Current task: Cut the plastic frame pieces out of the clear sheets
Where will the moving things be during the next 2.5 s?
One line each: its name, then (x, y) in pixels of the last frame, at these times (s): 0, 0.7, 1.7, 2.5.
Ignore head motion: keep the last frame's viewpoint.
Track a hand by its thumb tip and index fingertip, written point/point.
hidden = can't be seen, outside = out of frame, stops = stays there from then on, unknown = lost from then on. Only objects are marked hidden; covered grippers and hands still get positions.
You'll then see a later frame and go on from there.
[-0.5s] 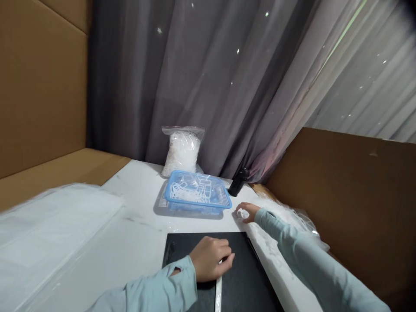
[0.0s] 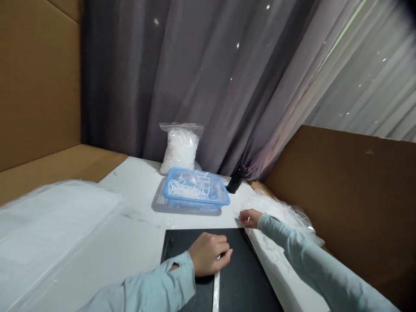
small white plastic frame piece: hidden hidden (289, 268) (276, 248)
right hand: (238, 224)/(238, 221) (255, 207)/(256, 206) (281, 268)/(285, 268) (270, 253)/(273, 251)

